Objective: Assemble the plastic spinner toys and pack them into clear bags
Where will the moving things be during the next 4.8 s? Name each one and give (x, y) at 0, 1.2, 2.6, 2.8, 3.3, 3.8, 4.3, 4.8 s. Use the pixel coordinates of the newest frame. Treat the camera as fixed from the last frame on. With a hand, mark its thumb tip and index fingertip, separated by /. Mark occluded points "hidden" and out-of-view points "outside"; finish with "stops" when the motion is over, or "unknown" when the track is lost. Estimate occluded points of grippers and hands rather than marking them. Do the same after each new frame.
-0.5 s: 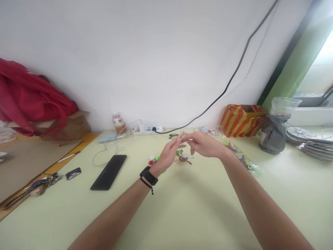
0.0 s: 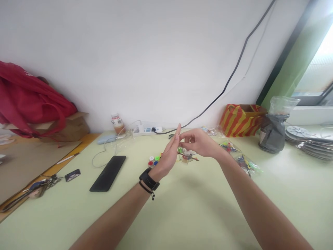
assembled green spinner: (181, 150) (183, 143) (189, 135) (187, 136) (190, 143) (182, 139) (181, 146) (182, 149)
right hand: (182, 144)/(178, 147) (190, 133)/(194, 141) (197, 123)/(197, 129) (191, 125)/(190, 128) (194, 134)/(191, 134) (188, 129)/(186, 130) (185, 136)/(184, 139) (191, 140)/(189, 144)

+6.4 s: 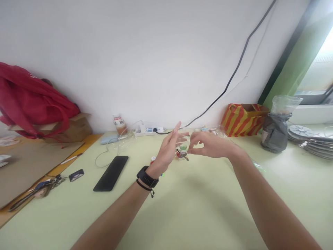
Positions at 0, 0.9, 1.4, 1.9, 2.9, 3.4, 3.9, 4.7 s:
clear bag of spinner toys: (183, 151) (183, 181) (180, 183) (181, 180) (180, 185) (181, 185) (180, 186) (182, 188)
assembled green spinner: (184, 147) (184, 176) (181, 176) (183, 176) (181, 179) (182, 178) (181, 178) (182, 181)
left hand: (178, 129)/(181, 123) (183, 166)/(182, 166) (179, 163)/(176, 166) (178, 164)/(174, 167) (175, 166)/(175, 160) (172, 163)/(173, 162) (176, 166)/(174, 160) (177, 167)/(177, 165)
right hand: (189, 151)/(191, 154) (192, 165)/(190, 164) (191, 174)/(190, 166) (192, 175)/(189, 167) (191, 166)/(192, 162) (195, 164)/(192, 166) (192, 164)/(194, 160) (190, 168)/(188, 167)

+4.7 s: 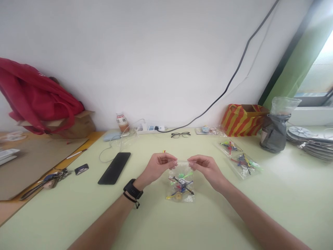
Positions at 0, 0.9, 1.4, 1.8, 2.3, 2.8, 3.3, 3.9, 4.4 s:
clear bag of spinner toys: (181, 183) (179, 179) (180, 176) (180, 177) (179, 177) (180, 183) (181, 180) (180, 191) (187, 180)
assembled green spinner: (182, 176) (181, 172) (183, 170) (182, 171) (183, 171) (184, 172) (185, 172) (185, 181) (191, 172)
left hand: (177, 163)/(178, 162) (173, 161)/(174, 160) (175, 162)/(175, 158) (174, 162)/(175, 160) (176, 163)/(176, 158) (180, 167)/(180, 167) (179, 167)/(179, 166) (183, 172)/(183, 174) (172, 160)/(167, 165)
right hand: (189, 164)/(188, 163) (191, 161)/(191, 161) (191, 162)/(189, 159) (191, 163)/(190, 163) (188, 163)/(187, 159) (186, 168)/(186, 167) (190, 166)/(185, 167) (185, 174)/(185, 176) (195, 165)/(197, 169)

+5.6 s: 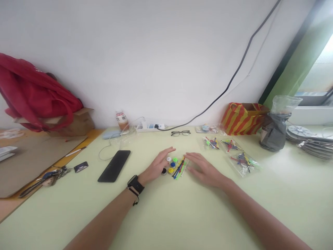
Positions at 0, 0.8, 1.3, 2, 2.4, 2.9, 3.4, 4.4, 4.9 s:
white plastic disc: (169, 159) (169, 156) hidden hidden (165, 161) (177, 169) (181, 169) (179, 165) (182, 167)
blue plastic disc: (173, 165) (175, 160) (175, 161) (180, 154) stops
yellow plastic disc: (171, 170) (174, 170) (179, 173) (179, 173) (178, 166) (181, 161) stops
black plastic disc: (164, 171) (168, 168) (175, 167) (177, 167) (176, 162) (177, 158) stops
white plastic stick: (183, 169) (188, 157) (189, 157) (185, 158) (175, 169) (184, 168) (187, 157) (179, 166) (185, 166)
blue plastic stick: (177, 172) (186, 157) (186, 158) (186, 159) (188, 158) (188, 158) hidden hidden hidden
red plastic stick: (181, 165) (191, 159) (190, 159) (191, 159) (192, 159) hidden hidden hidden hidden
black plastic stick: (176, 171) (187, 158) (187, 157) (191, 159) (193, 161) (193, 161) (193, 161) (193, 161) hidden
green plastic stick: (180, 173) hidden hidden (187, 160) stops
yellow plastic stick: (183, 160) (190, 153) stops
left hand: (169, 160)/(176, 150) (167, 165)/(174, 155) (174, 169)/(178, 158) (172, 164)/(179, 153) (167, 165)/(173, 153) (180, 171)/(183, 169) (186, 175)/(185, 170) (183, 169)/(179, 166) (182, 171)/(181, 171)
right hand: (190, 168)/(185, 157) (196, 162)/(191, 162) (199, 161)/(193, 161) (195, 162)/(187, 160) (185, 175)/(175, 177) (191, 167)/(189, 169) (191, 160)/(188, 158) (185, 167)/(182, 162) (188, 162)/(186, 161)

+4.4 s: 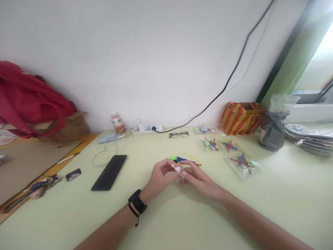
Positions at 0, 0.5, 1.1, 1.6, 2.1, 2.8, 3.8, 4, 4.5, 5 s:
white plastic disc: (178, 169) (181, 172) (184, 176) (183, 170) (182, 169) (182, 168) (181, 167) (181, 167) (183, 169) (199, 150)
white plastic stick: (178, 170) (185, 170) (183, 178) (186, 176) (184, 175) (183, 173) (183, 168) (183, 169) (184, 168) (199, 148)
left hand: (182, 173)/(178, 170) (182, 176)/(180, 175) (186, 180)/(186, 174) (183, 173)/(182, 169) (182, 172)/(181, 168) (182, 172)/(181, 168) (181, 170)/(181, 166) (181, 170)/(180, 166) (182, 173)/(182, 168) (174, 164)/(175, 160)
right hand: (184, 172)/(181, 166) (187, 166)/(185, 165) (189, 165)/(186, 164) (193, 164)/(188, 157) (189, 167)/(196, 176) (189, 170)/(186, 155) (186, 173)/(186, 156) (187, 173)/(189, 154) (185, 171)/(184, 169) (201, 153)/(202, 154)

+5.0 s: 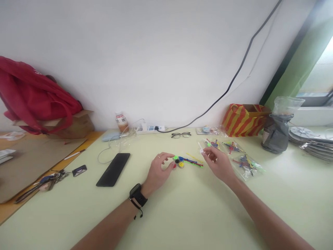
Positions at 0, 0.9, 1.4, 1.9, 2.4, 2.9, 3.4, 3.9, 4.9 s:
white plastic disc: (201, 151) (207, 157) (210, 161) (210, 161) (210, 161) (210, 161) hidden hidden hidden
blue plastic disc: (181, 159) (181, 159) (181, 160) (182, 171) (188, 180) (181, 174) (180, 173) (182, 169) (184, 172)
white plastic stick: (201, 149) (209, 157) (214, 163) stops
blue plastic stick: (191, 162) (188, 160) (186, 162) (187, 164) (190, 162) (186, 163) (193, 160) (190, 171) (189, 171)
red plastic stick: (194, 162) (189, 164) (186, 165) (188, 165) (189, 160) (191, 159) (187, 153) stops
black plastic stick: (194, 164) (192, 162) (187, 163) (186, 164) (186, 163) (185, 163) (184, 156) stops
green plastic stick: (192, 165) (195, 165) (189, 174) (189, 171) (189, 171) (185, 165) (184, 161) stops
left hand: (176, 163)/(177, 159) (178, 172)/(183, 163) (181, 175)/(184, 165) (183, 174)/(188, 172) (190, 184)/(189, 184) (184, 177)/(182, 176) (186, 176)/(183, 173) (185, 178)/(185, 168) (186, 176)/(188, 171)
right hand: (203, 154)/(204, 154) (198, 167)/(193, 165) (191, 171)/(187, 166) (193, 165)/(188, 166) (195, 163)/(194, 166) (193, 170)/(193, 173) (194, 163)/(194, 164) (187, 171)/(187, 173) (190, 170)/(191, 172)

